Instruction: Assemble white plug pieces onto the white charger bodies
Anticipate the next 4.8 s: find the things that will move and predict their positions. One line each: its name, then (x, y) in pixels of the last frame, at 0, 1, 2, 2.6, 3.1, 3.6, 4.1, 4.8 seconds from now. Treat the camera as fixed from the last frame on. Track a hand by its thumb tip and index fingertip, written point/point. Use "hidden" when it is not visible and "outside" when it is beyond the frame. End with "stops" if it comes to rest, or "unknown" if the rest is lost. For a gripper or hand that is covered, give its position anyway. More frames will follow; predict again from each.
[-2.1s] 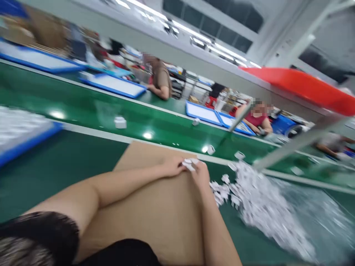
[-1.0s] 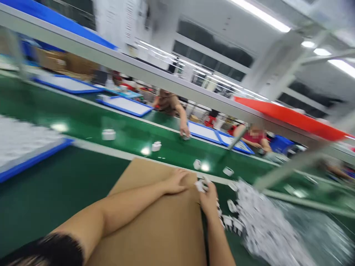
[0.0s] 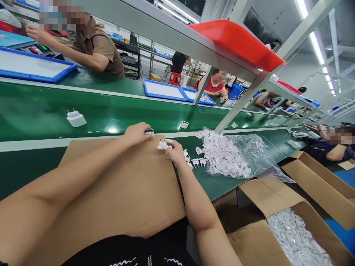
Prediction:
white charger body: (149, 132) (146, 146) (148, 146) (150, 148) (151, 148) (148, 149) (144, 148) (145, 145)
white plug piece: (163, 146) (148, 142) (150, 143) (151, 145) (152, 145) (147, 142) (142, 139) (143, 137)
left hand: (153, 135)/(150, 132) (156, 152)/(157, 144) (156, 152)/(156, 146) (155, 152)/(155, 149) (154, 151)/(150, 152) (154, 148)/(155, 146) (154, 159)/(152, 148) (151, 141)/(150, 141)
right hand: (162, 147)/(162, 142) (161, 148)/(156, 140) (160, 151)/(154, 145) (160, 152)/(153, 145) (159, 152)/(153, 145) (156, 152)/(158, 137) (155, 153)/(154, 142) (165, 148)/(167, 138)

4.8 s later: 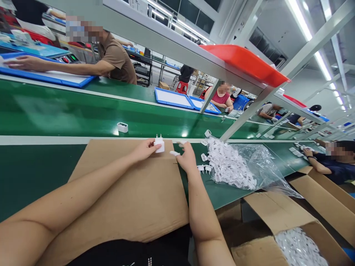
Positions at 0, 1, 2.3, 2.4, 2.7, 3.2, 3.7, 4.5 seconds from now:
white charger body: (160, 147) (111, 125) (111, 125) (111, 125) (111, 125) (111, 125) (111, 125) hidden
white plug piece: (159, 140) (110, 121) (110, 121) (110, 121) (110, 121) (110, 121) (110, 121) hidden
white charger body: (123, 128) (115, 124) (159, 152) (159, 152) (159, 152) (157, 151) (159, 151) (161, 152)
white plug piece: hidden (185, 150) (174, 148) (174, 147) (167, 146) (159, 147) (161, 147) (163, 148)
left hand: (162, 144)/(160, 145) (128, 127)/(123, 124) (162, 158)/(162, 152) (162, 158)/(162, 152) (162, 157)/(162, 151) (163, 156)/(163, 151) (163, 157)/(163, 151) (162, 153)/(158, 153)
right hand: (173, 152)/(176, 143) (179, 148)/(181, 143) (171, 155)/(174, 145) (172, 153)/(175, 145) (170, 148)/(169, 144) (162, 152)/(159, 148) (162, 151)/(159, 148) (174, 151)/(176, 143)

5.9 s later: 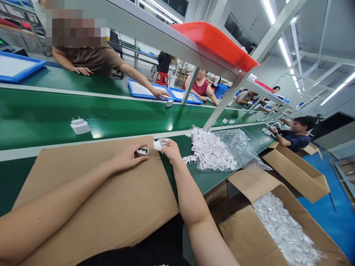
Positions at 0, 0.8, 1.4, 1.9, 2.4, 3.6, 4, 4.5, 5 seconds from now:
white charger body: (143, 151) (139, 149) (141, 151) (122, 140) (103, 128) hidden hidden hidden hidden
white plug piece: (158, 146) (145, 148) (144, 148) (124, 136) (101, 123) hidden hidden hidden hidden
white plug piece: hidden hidden hidden hidden (163, 139) (139, 142) (142, 146) (143, 144) (144, 145)
right hand: (156, 148)/(159, 141) (150, 150)/(144, 146) (151, 153)/(145, 144) (175, 166)/(175, 156) (163, 144)/(163, 138) (143, 150)/(146, 142) (144, 146)/(147, 143) (144, 147)/(147, 142) (147, 148)/(148, 141)

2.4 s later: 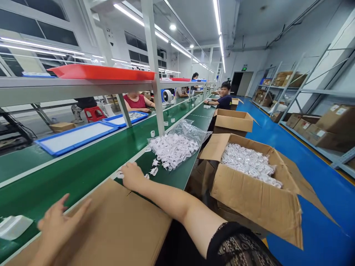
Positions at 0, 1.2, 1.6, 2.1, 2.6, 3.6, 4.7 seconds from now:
white plug piece: (120, 174) (91, 189) (94, 191) (92, 188) (94, 186) (81, 192) (83, 188)
left hand: (88, 200)/(71, 190) (93, 206)/(90, 203) (97, 205)/(95, 203) (96, 203)/(94, 201) unknown
right hand: (124, 178)/(121, 174) (102, 202)/(102, 192) (99, 198)/(103, 192) (101, 198)/(103, 191) (106, 196)/(103, 190) (106, 194)/(103, 191) (112, 182)/(112, 182)

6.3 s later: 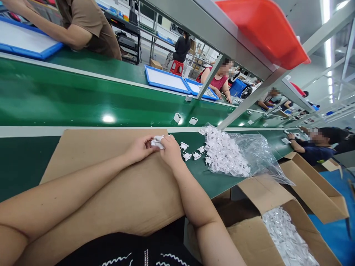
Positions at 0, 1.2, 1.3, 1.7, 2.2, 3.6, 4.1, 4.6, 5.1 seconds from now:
white charger body: (155, 143) hidden hidden (125, 117) stops
white plug piece: (159, 140) hidden hidden (124, 111) stops
white charger body: (177, 117) (177, 117) (177, 117) (157, 118) (155, 143) (155, 145) (155, 125) (152, 127) (152, 127)
white plug piece: hidden hidden (186, 145) (184, 137) (173, 152) (158, 142) (156, 120) (153, 121) (153, 121)
white charger body: (193, 121) (193, 121) (193, 121) (193, 121) (193, 121) (193, 121) (193, 121) (137, 124) (170, 169)
white plug piece: hidden hidden hidden hidden hidden hidden (187, 155) (180, 138) (171, 143)
right hand: (163, 145)/(155, 139) (182, 150)/(176, 142) (183, 148)/(178, 139) (178, 140)/(177, 133) (167, 151)/(167, 144) (163, 145)/(156, 139) (190, 154)/(187, 148) (181, 142)/(180, 136) (169, 142)/(170, 139)

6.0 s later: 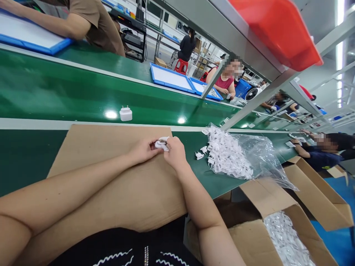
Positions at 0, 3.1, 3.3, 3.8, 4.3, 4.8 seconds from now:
white charger body: (159, 146) hidden hidden (38, 95) stops
white plug piece: (163, 143) hidden hidden (26, 84) stops
left hand: (163, 149)/(162, 145) (165, 136)/(163, 137) (165, 139)/(167, 138) (163, 136)/(166, 130) (161, 134)/(163, 131) (161, 135)/(163, 133)
right hand: (167, 148)/(160, 142) (169, 144)/(169, 139) (168, 144)/(167, 139) (169, 142)/(167, 140) (171, 146)/(165, 140) (169, 145)/(166, 143)

